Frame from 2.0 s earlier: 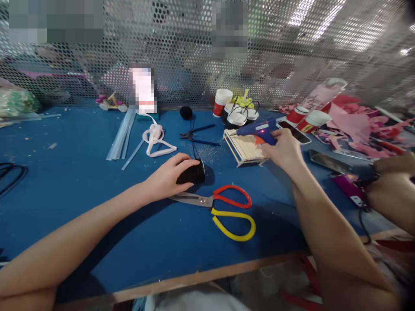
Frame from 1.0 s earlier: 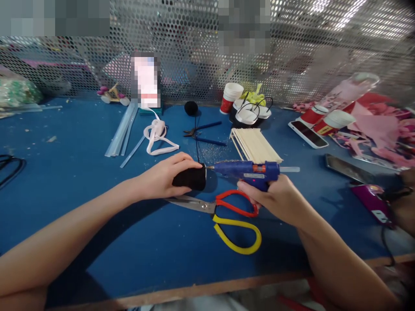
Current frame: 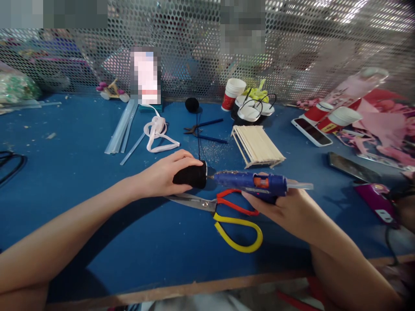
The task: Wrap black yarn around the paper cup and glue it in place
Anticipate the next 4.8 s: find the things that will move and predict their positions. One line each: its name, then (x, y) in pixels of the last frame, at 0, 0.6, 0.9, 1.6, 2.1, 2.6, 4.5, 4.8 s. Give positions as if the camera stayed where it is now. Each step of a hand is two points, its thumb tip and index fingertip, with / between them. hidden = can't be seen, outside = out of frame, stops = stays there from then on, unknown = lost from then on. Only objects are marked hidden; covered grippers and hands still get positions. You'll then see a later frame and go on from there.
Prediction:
blue hot glue gun: (256, 183) (257, 184) (256, 184) (256, 178) (250, 170) (249, 168) hidden (257, 183)
right hand: (249, 193)/(262, 212) (257, 191)/(252, 205) (257, 189)/(251, 203) (251, 188)/(265, 210) (245, 180)/(242, 183) (242, 179)/(247, 183) unknown

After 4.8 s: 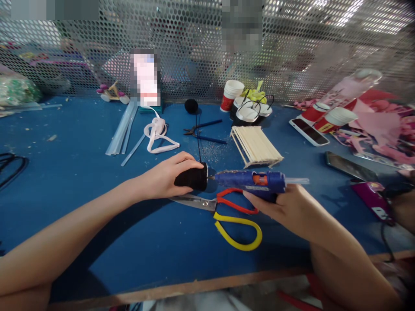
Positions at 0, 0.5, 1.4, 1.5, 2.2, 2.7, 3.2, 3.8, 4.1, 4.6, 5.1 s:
paper cup wrapped in black yarn: (193, 177) (193, 177) (192, 175) (192, 175) (194, 178) (197, 182) stops
blue hot glue gun: (255, 181) (262, 171) (266, 146) stops
left hand: (191, 187)/(204, 169) (190, 187)/(204, 168) (192, 188)/(200, 162) (192, 189)/(200, 162) (197, 196)/(202, 165) (201, 201)/(204, 169) (201, 199)/(204, 168) (203, 205)/(208, 171) (203, 204)/(209, 170) (203, 201)/(208, 166) (202, 199)/(207, 166)
right hand: (253, 191)/(259, 212) (250, 185)/(252, 187) (229, 143)/(231, 153) (213, 152)/(216, 162) (211, 150)/(213, 154) (208, 154)/(210, 160) (208, 154)/(211, 161) (207, 150)/(210, 157) (206, 152)/(210, 159) stops

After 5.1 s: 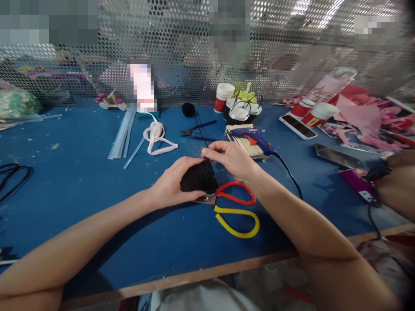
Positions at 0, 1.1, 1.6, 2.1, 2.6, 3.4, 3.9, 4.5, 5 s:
paper cup wrapped in black yarn: (198, 178) (198, 176) (199, 176) (199, 177) (195, 170) (195, 174) (194, 171) (194, 170) (193, 168)
left hand: (202, 193)/(204, 162) (199, 187)/(208, 162) (200, 188)/(208, 163) (198, 190)/(209, 162) (196, 179)/(203, 156) (197, 189)/(206, 160) (197, 185)/(203, 157) (199, 185)/(201, 149) (200, 182)/(195, 148)
right hand: (202, 150)/(206, 158) (202, 152)/(205, 158) (204, 150)/(206, 156) (201, 153)/(202, 159) (205, 155)/(208, 168) (204, 168)/(208, 174) (212, 155)/(205, 172) (208, 158)/(210, 173) (208, 158)/(210, 172)

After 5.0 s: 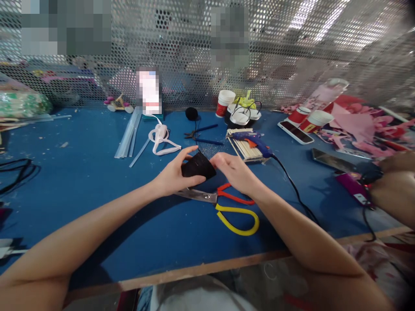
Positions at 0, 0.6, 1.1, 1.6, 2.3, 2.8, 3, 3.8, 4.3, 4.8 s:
paper cup wrapped in black yarn: (197, 167) (197, 169) (195, 166) (194, 161) (189, 162) (186, 156) (189, 162) (194, 164) (190, 163) (188, 165)
blue hot glue gun: (254, 142) (254, 142) (254, 142) (254, 142) (254, 142) (254, 142) (254, 142) (254, 142) (254, 140) (245, 151)
left hand: (203, 180)/(199, 148) (203, 172)/(198, 150) (198, 162)/(196, 149) (201, 173)/(192, 142) (195, 168)/(199, 152) (197, 166)/(187, 143) (199, 169)/(191, 146) (202, 178)/(196, 152) (195, 169)/(193, 154) (192, 161)/(188, 158)
right hand: (212, 157)/(213, 171) (209, 161)/(215, 172) (213, 159)/(213, 168) (209, 163)/(206, 160) (213, 162)/(210, 152) (220, 182)/(218, 177) (215, 163)/(211, 158) (224, 146)/(222, 154) (257, 149)/(258, 148) (241, 160)/(243, 161)

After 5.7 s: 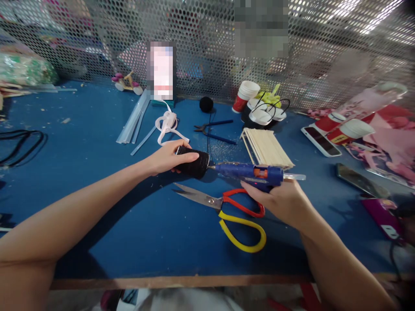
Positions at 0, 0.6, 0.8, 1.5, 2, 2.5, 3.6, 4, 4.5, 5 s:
left hand: (199, 155)/(192, 154) (199, 157)/(193, 154) (198, 158)/(193, 153) (198, 159)/(193, 154) (200, 161)/(194, 156) (198, 163)/(194, 156) stops

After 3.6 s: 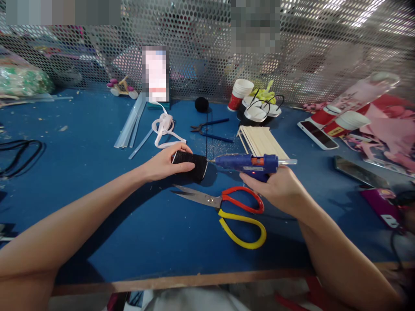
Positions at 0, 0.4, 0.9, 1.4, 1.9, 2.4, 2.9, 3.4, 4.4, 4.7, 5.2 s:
paper cup wrapped in black yarn: (190, 166) (190, 166) (190, 166) (190, 166) (189, 163) (190, 163) (193, 174) (196, 176) stops
blue hot glue gun: (252, 164) (253, 165) (254, 168) (253, 172) (293, 136) (273, 139) (278, 145) stops
left hand: (195, 165)/(192, 157) (195, 165)/(192, 157) (195, 166)/(192, 157) (195, 165)/(192, 157) (194, 161)/(190, 154) (193, 155)/(190, 155) (199, 165)/(197, 165) (202, 170)/(199, 166) (202, 175)/(201, 163) stops
right hand: (245, 174)/(243, 176) (245, 174)/(245, 179) (245, 177)/(244, 179) (247, 182)/(246, 181) (275, 144)/(282, 151) (268, 136)/(275, 138) (213, 150)/(213, 156) (216, 148)/(215, 154) (212, 151)/(213, 160) stops

